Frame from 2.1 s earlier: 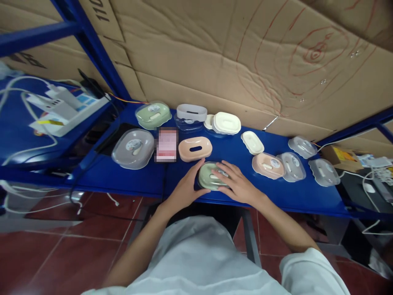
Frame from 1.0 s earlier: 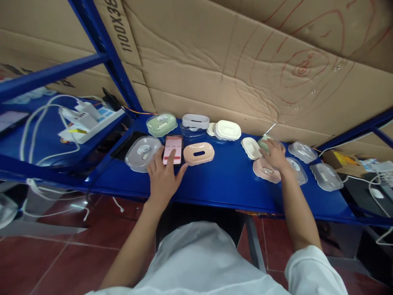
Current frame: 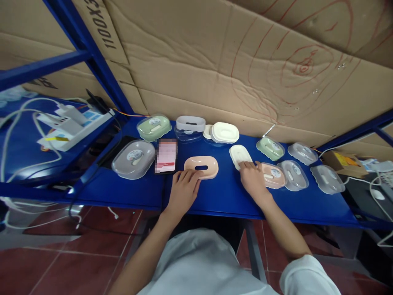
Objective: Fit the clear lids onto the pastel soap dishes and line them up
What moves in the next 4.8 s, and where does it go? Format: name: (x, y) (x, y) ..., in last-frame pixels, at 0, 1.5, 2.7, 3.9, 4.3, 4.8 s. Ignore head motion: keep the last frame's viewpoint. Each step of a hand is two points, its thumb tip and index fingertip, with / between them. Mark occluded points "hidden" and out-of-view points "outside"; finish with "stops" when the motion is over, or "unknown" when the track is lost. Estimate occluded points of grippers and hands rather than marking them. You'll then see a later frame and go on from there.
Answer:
peach soap dish insert: (201, 167) (206, 167) (211, 180) (214, 188) (215, 186) (231, 176)
cream soap dish base: (241, 157) (225, 167) hidden hidden hidden hidden
clear lid: hidden hidden hidden (226, 176) (215, 184) (232, 175)
lavender soap dish insert: (190, 124) (259, 147) (249, 152) stops
left hand: (199, 179)/(203, 175) (202, 182)/(208, 177) (205, 193)/(212, 188) (208, 200)/(211, 180) (208, 199)/(211, 179) (207, 199)/(209, 177)
right hand: (244, 171)/(238, 166) (263, 155)/(261, 149) (216, 175)/(206, 167) (233, 192)/(229, 176) (217, 204)/(211, 190) (238, 190)/(238, 172)

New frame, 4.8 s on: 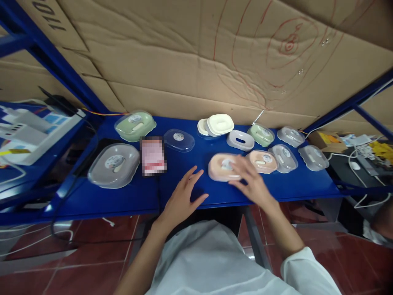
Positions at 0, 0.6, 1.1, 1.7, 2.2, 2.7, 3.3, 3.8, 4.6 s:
peach soap dish insert: (225, 167) (312, 165) (295, 158) stops
clear lid: (226, 166) (312, 163) (296, 158) stops
lavender soap dish insert: (240, 140) (240, 140) (240, 140) (211, 171) (191, 163) (210, 157) (210, 176) (202, 188) (208, 173)
cream soap dish base: (220, 124) (220, 124) (220, 124) (220, 124) (226, 144) (221, 167) hidden hidden hidden
clear lid: (179, 140) (179, 140) (179, 140) (179, 140) (179, 140) (179, 140) (179, 140) (209, 160) (210, 172)
left hand: (204, 193)/(203, 171) (202, 190)/(205, 181) (203, 190)/(206, 181) (201, 181)/(208, 171) (192, 181)/(193, 169) (211, 170)/(212, 164) (209, 191)/(212, 183) (195, 201)/(200, 186) (204, 187)/(205, 171)
right hand: (233, 180)/(232, 162) (301, 169)/(317, 161) (275, 159)/(278, 147) (223, 157)/(211, 146) (220, 152)/(217, 146) (227, 173)/(224, 159) (211, 161)/(201, 154) (215, 170)/(210, 157) (217, 189)/(211, 176)

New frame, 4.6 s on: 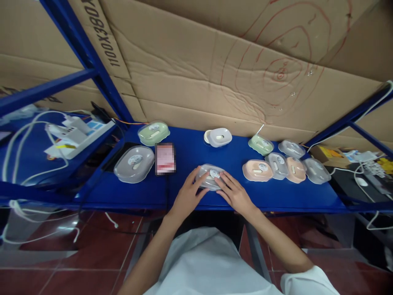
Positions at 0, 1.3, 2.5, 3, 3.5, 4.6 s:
lavender soap dish insert: (211, 177) (210, 177) (245, 147) stops
clear lid: (212, 175) (210, 175) (246, 146) stops
lavender soap dish insert: (220, 137) (220, 137) (208, 175) (200, 163) (212, 166) (207, 165)
cream soap dish base: (207, 137) (207, 137) (209, 148) (218, 164) (220, 175) hidden
left hand: (206, 188)/(208, 173) (208, 187)/(200, 168) (206, 187)/(207, 175) (200, 176)/(201, 167) (210, 177)/(214, 169) (204, 175)/(204, 168)
right hand: (219, 192)/(214, 178) (216, 187)/(208, 175) (212, 163)/(208, 162) (226, 175)/(217, 174) (221, 184)/(223, 167) (222, 162)/(217, 154)

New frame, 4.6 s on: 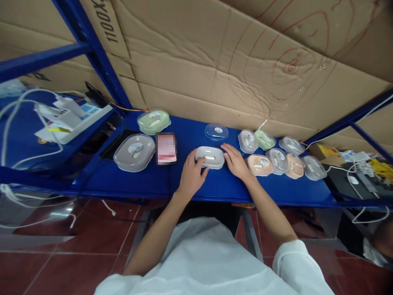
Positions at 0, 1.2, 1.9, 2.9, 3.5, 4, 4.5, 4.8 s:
lavender soap dish insert: (209, 157) (203, 153) (209, 146) (219, 145) stops
clear lid: (217, 131) (204, 151) (209, 144) (228, 134) stops
green soap dish insert: (154, 121) (154, 121) (154, 121) (205, 132) (201, 131) (208, 119) (211, 118) (211, 118)
clear lid: (154, 120) (154, 120) (154, 120) (193, 123) (187, 118) (187, 118) (187, 118) (185, 122)
cream soap dish base: hidden hidden hidden hidden (208, 138) (210, 127) stops
left hand: (206, 168)/(206, 160) (202, 162)/(192, 147) (191, 150)/(189, 135) (201, 133)/(200, 128) (198, 145)/(200, 141) (199, 134)/(200, 129) (192, 136)/(188, 127) (189, 134)/(186, 125)
right hand: (225, 155)/(220, 147) (209, 161)/(203, 150) (213, 153)/(212, 141) (213, 153)/(216, 145) (214, 147)/(214, 143) (242, 145)/(249, 135) (248, 134)/(252, 131) (221, 149)/(219, 143)

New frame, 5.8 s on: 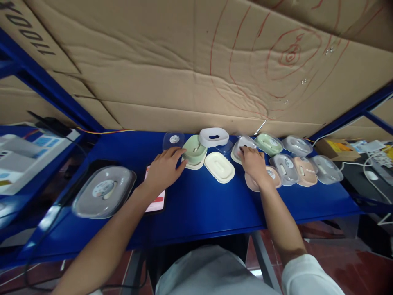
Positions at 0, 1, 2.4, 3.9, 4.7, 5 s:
lavender soap dish insert: (244, 148) (224, 140) stops
peach soap dish insert: (266, 179) (266, 179) (256, 186) (245, 136) stops
clear lid: (268, 177) (268, 177) (254, 186) (254, 174) stops
cream soap dish base: hidden hidden hidden (246, 182) (196, 135) (188, 136)
right hand: (240, 152)/(240, 149) (273, 143)/(273, 139) (256, 197)/(256, 178) (247, 197)/(243, 186) (202, 139)/(201, 137) (266, 168)/(268, 160)

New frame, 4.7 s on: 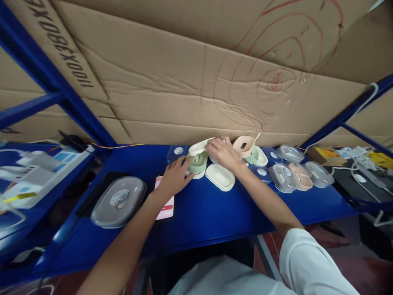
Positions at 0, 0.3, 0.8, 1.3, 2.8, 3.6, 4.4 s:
cream soap dish base: (220, 176) (220, 176) (220, 176) (212, 182) (214, 179) stops
lavender soap dish insert: (282, 178) (280, 174) (280, 188) (270, 182) (221, 145) (231, 144) (231, 144)
clear lid: (284, 176) (280, 172) (281, 187) (271, 180) hidden hidden hidden
cream soap dish base: hidden hidden hidden (266, 192) (266, 192) (266, 181) (221, 136)
left hand: (192, 172)/(192, 158) (193, 171)/(192, 158) (194, 171)/(194, 160) (211, 198)/(212, 185) (203, 167)/(191, 147) (206, 170)/(206, 168) (198, 165)/(197, 154)
right hand: (208, 149)/(206, 148) (264, 174)/(265, 166) (281, 194)/(289, 188) (272, 185)/(281, 181) (224, 161)/(221, 150) (268, 195)/(264, 185) (258, 148)/(258, 140)

